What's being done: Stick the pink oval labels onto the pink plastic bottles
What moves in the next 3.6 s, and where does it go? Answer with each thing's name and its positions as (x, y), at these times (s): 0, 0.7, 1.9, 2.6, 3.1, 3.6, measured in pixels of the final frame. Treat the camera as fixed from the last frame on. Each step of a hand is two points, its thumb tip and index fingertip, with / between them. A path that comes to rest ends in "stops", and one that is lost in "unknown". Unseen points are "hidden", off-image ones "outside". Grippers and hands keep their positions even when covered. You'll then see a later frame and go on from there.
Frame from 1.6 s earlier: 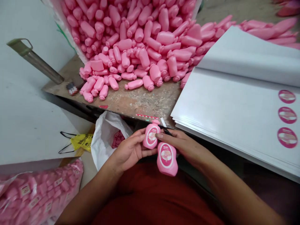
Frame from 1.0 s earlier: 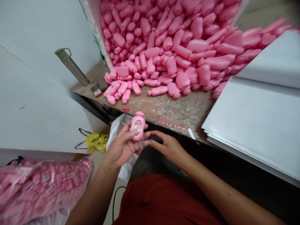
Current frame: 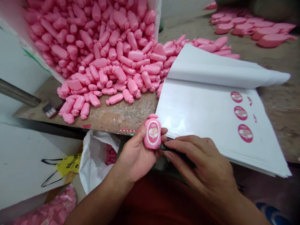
pink plastic bottle: (152, 133) (155, 134) (161, 140) (158, 137) (154, 138) (152, 136)
black pen-like tool: (170, 150) (167, 151) (190, 137) (179, 147) (174, 148) (165, 153)
pink oval label: (153, 133) (156, 134) (163, 143) (161, 140) (154, 139) (153, 136)
left hand: (143, 125)/(156, 119) (147, 126)/(160, 126) (158, 132)/(165, 125) (155, 131)/(159, 120) (145, 128)/(159, 127) (143, 127)/(157, 125)
right hand: (169, 149)/(162, 144) (169, 150)/(164, 145) (180, 131)/(172, 135) (174, 144)/(163, 132) (173, 148)/(161, 140) (170, 152)/(163, 149)

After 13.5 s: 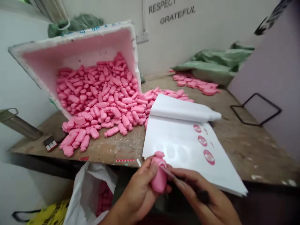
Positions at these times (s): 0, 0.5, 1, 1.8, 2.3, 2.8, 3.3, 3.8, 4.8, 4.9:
pink plastic bottle: (158, 174) (157, 163) (144, 156) (142, 156) (149, 161) (155, 168) (155, 166) stops
black pen-like tool: (198, 193) (193, 197) (188, 200) (193, 194) (183, 167) (180, 164) (175, 162) stops
pink oval label: (164, 169) (163, 166) (160, 169) (159, 164) (168, 174) (161, 171) (157, 168) stops
left hand: (156, 158)/(161, 152) (164, 165)/(159, 152) (154, 155)/(146, 147) (155, 156)/(146, 145) (162, 162)/(154, 152) (148, 151)/(157, 152) stops
right hand: (172, 176)/(165, 168) (180, 182)/(164, 174) (176, 180)/(160, 168) (178, 176)/(166, 167) (164, 163)/(169, 171) (161, 160)/(164, 172) (157, 158)/(158, 168) stops

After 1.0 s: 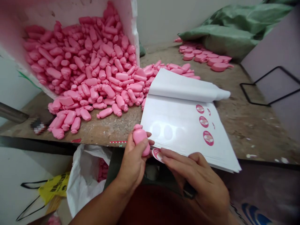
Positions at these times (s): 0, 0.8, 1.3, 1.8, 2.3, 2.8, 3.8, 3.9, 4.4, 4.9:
pink plastic bottle: (141, 141) (139, 141) (147, 146) (152, 152) (153, 150) (152, 149) stops
black pen-like tool: (189, 188) (193, 179) (186, 153) (183, 150) (177, 148) (177, 147) stops
pink oval label: (158, 155) (157, 148) (166, 159) (160, 156) (155, 154) (154, 151) stops
left hand: (153, 140)/(144, 131) (154, 140)/(144, 129) (161, 147)/(153, 136) (146, 135)/(156, 136) (146, 135)/(155, 136) (145, 136)/(154, 135) (146, 136)/(154, 135) (146, 136)/(154, 135) (150, 138)/(155, 135) (155, 141)/(156, 134)
right hand: (175, 165)/(159, 155) (177, 160)/(165, 152) (164, 149)/(168, 156) (161, 145)/(163, 157) (157, 144)/(156, 153) (156, 143)/(156, 152) (157, 142)/(156, 152) (157, 142)/(156, 152) (156, 142)/(157, 152) (156, 143)/(158, 152)

